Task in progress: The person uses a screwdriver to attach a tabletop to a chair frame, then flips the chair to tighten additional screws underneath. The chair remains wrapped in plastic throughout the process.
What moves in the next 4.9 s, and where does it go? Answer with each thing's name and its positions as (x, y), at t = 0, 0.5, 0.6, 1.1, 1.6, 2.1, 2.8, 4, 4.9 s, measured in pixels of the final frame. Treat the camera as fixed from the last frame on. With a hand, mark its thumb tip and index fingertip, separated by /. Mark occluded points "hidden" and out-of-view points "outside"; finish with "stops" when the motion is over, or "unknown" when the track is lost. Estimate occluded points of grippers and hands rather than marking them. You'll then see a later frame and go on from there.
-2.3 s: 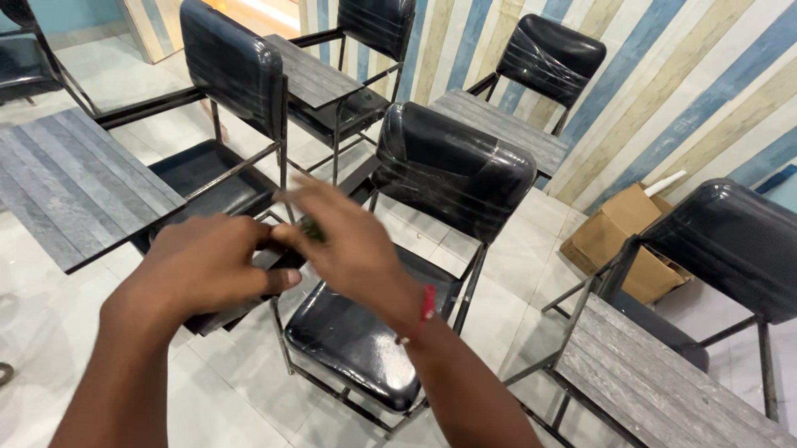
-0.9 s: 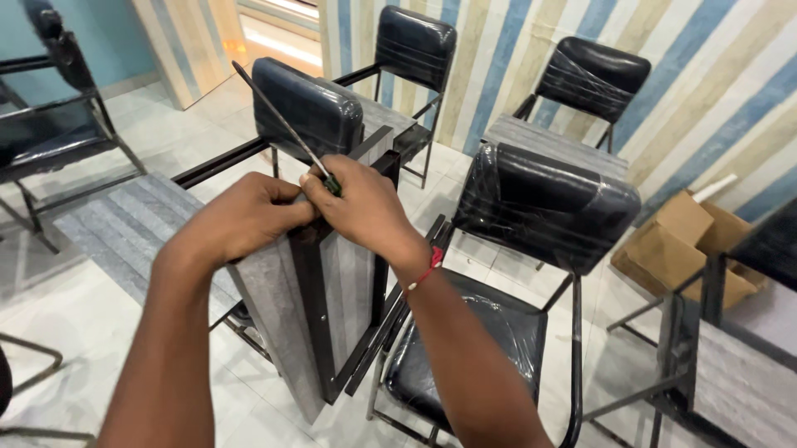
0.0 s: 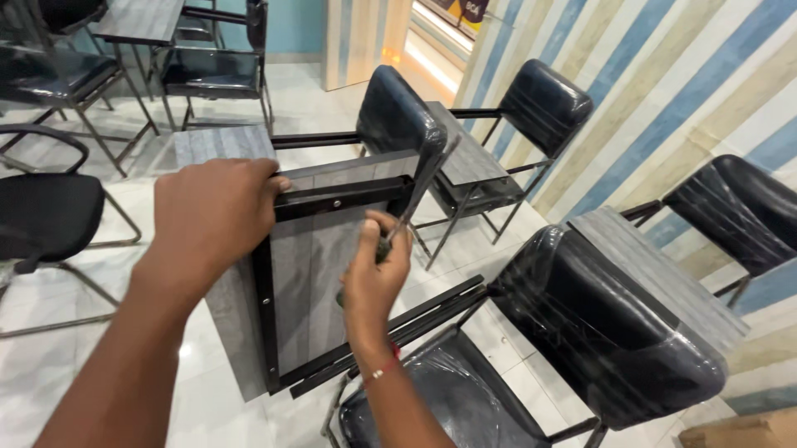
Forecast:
green-handled screwdriver: (392, 233) (380, 272) (370, 277) (325, 300) (337, 310) (359, 316) (395, 298) (382, 278) (392, 301)
grey wood-grain tabletop with black metal frame: (318, 274) (308, 281) (300, 275) (276, 261) (287, 265) (292, 272) (302, 279) (280, 255) (278, 268)
left hand: (280, 184)/(268, 190) (312, 216)/(308, 188) (307, 225)/(305, 193) (303, 234)/(304, 195) (316, 218)/(303, 199) (325, 213)/(311, 195) (337, 227)/(327, 195) (319, 208)/(333, 206) (321, 207)/(335, 177)
right hand: (369, 221)/(362, 217) (379, 297)/(357, 271) (369, 304)/(354, 274) (302, 325)/(335, 298) (328, 334)/(341, 305) (367, 328)/(360, 303) (407, 305)/(388, 287) (380, 296)/(383, 267) (417, 336)/(403, 327)

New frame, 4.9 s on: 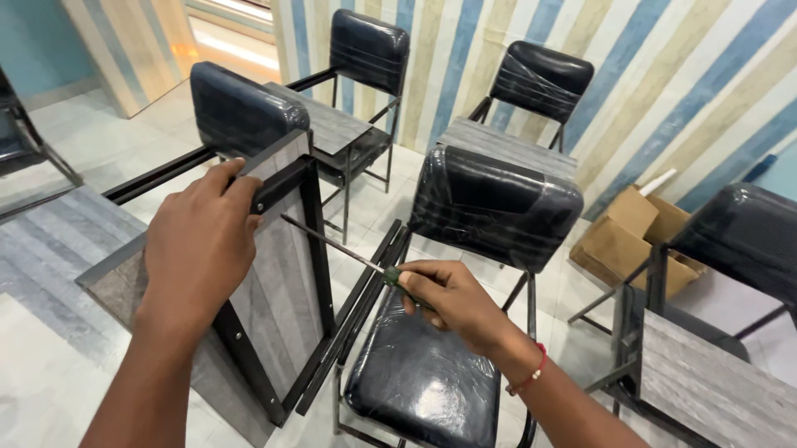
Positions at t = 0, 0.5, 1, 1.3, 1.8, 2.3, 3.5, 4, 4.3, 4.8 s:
green-handled screwdriver: (365, 263) (351, 259) (354, 261) (354, 262) (358, 262) (357, 263) (364, 247) (357, 242) (357, 246) (353, 238)
left hand: (256, 217)/(255, 181) (263, 217)/(259, 194) (263, 215)/(260, 195) (263, 216)/(258, 195) (266, 219)/(262, 197) (266, 218)/(265, 197) (270, 226)/(278, 212) (250, 217)/(266, 207) (255, 219)/(272, 208) (256, 215)/(264, 205)
right hand: (402, 276)/(384, 278) (395, 271)/(376, 279) (398, 271)/(378, 287) (395, 272)/(379, 293) (399, 273)/(376, 291) (399, 270)/(376, 291) (398, 252)/(389, 273) (390, 254)/(382, 244) (399, 257)/(383, 257) (387, 264)/(381, 233)

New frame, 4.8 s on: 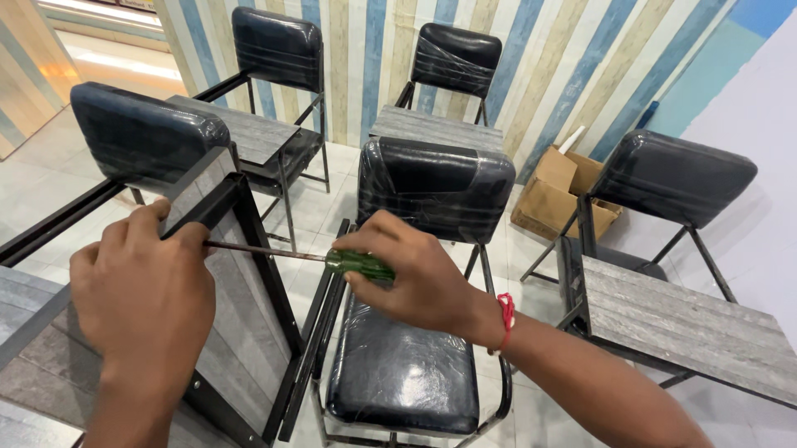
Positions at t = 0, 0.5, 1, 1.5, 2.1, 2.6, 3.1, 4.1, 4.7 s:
green-handled screwdriver: (305, 256) (317, 257) (305, 271) (310, 270) (297, 265) (292, 264) (286, 264) (304, 278) (299, 277)
grey wood-grain tabletop with black metal frame: (193, 324) (166, 326) stops
left hand: (189, 253)/(197, 240) (227, 256)/(212, 235) (228, 261)/(245, 264) (235, 255)/(250, 256) (198, 239)/(210, 245) (193, 235)/(202, 241) (195, 237)/(209, 240) (198, 237)/(212, 230) (197, 230)/(210, 222)
right hand: (346, 276)/(333, 245) (355, 269)/(346, 274) (354, 293)/(348, 279) (354, 293)/(348, 279) (336, 287)/(330, 261) (333, 291)/(324, 255) (335, 294)/(321, 260) (350, 281)/(336, 299) (343, 273)/(334, 284)

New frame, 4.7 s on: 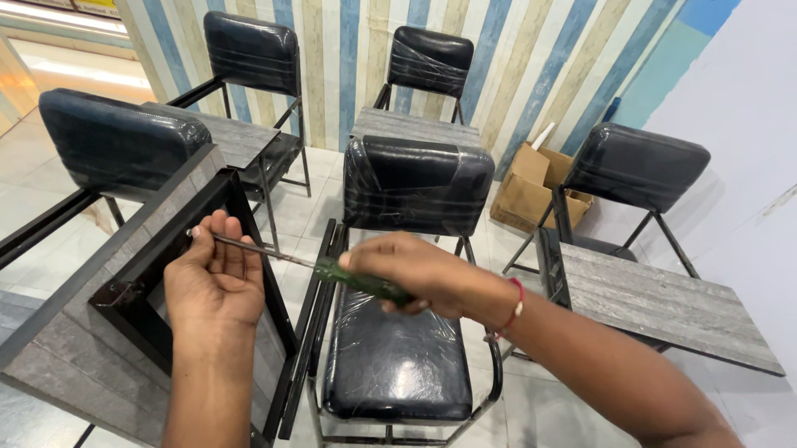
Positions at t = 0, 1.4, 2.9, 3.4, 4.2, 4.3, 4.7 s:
green-handled screwdriver: (303, 263) (301, 255) (301, 255) (296, 250) (283, 242) (288, 242) (291, 240)
left hand: (197, 225)/(209, 217) (187, 240)/(196, 220) (189, 233)/(207, 212) (185, 235)/(195, 217) (176, 226)/(175, 214) stops
right hand: (346, 256)/(335, 269) (345, 250)/(332, 286) (351, 280)/(334, 247) (339, 271)/(327, 241) (335, 264)/(312, 232) (324, 261)/(303, 228) (333, 252)/(303, 222)

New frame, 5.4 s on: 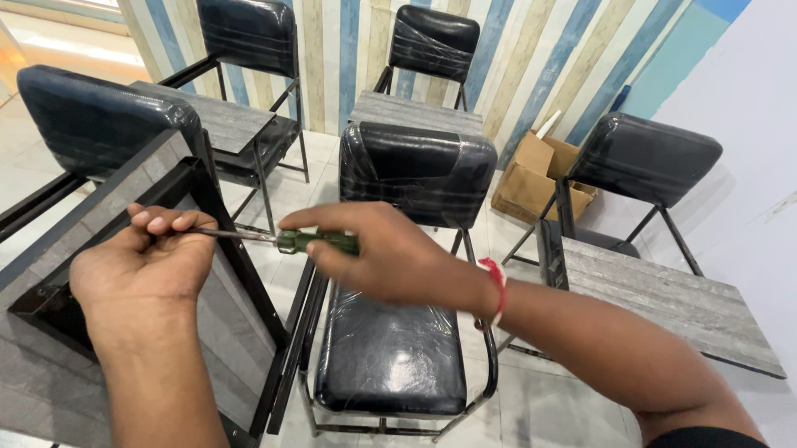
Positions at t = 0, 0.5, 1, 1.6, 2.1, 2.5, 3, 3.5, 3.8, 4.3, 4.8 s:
green-handled screwdriver: (258, 238) (247, 246) (219, 245) (260, 252) (258, 252) (265, 255) (260, 246) (251, 248) (245, 238) (262, 263) (252, 255)
left hand: (138, 230)/(130, 213) (135, 229)/(128, 216) (126, 232)/(123, 214) (155, 227)/(165, 220) (156, 232)/(176, 209) (147, 238)/(172, 216) (140, 236)/(149, 218) (132, 238)/(140, 212) (133, 239)/(147, 210) (133, 229)/(135, 216) (105, 230)/(128, 214)
right hand: (310, 243)/(278, 218) (290, 266)/(265, 221) (292, 280)/(247, 251) (308, 272)/(274, 252) (316, 285)/(277, 252) (329, 293)/(284, 259) (312, 265)/(276, 239) (289, 254)/(264, 239) (309, 253)/(272, 234) (304, 275)/(278, 261) (293, 278)/(275, 248)

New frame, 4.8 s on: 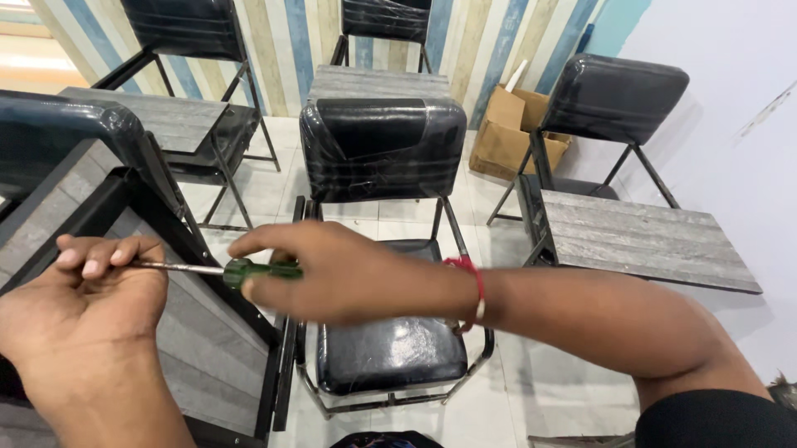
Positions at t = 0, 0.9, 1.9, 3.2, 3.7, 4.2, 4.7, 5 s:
green-handled screwdriver: (205, 269) (228, 266) (198, 270) (118, 321) (32, 327) (63, 311) (108, 226) (110, 224)
grey wood-grain tabletop with black metal frame: (124, 330) (124, 330) (124, 330) (145, 358) (141, 357) (120, 358) (101, 372) (118, 359)
left hand: (40, 264)/(62, 243) (67, 247)/(80, 245) (95, 238)/(88, 233) outside outside outside outside (67, 214)/(66, 246)
right hand: (257, 286)/(234, 256) (282, 258)/(262, 280) (263, 298)/(230, 257) (92, 399)/(83, 354) (26, 403)/(61, 356) (44, 391)/(67, 364) (55, 241)/(109, 278) (66, 247)/(99, 276)

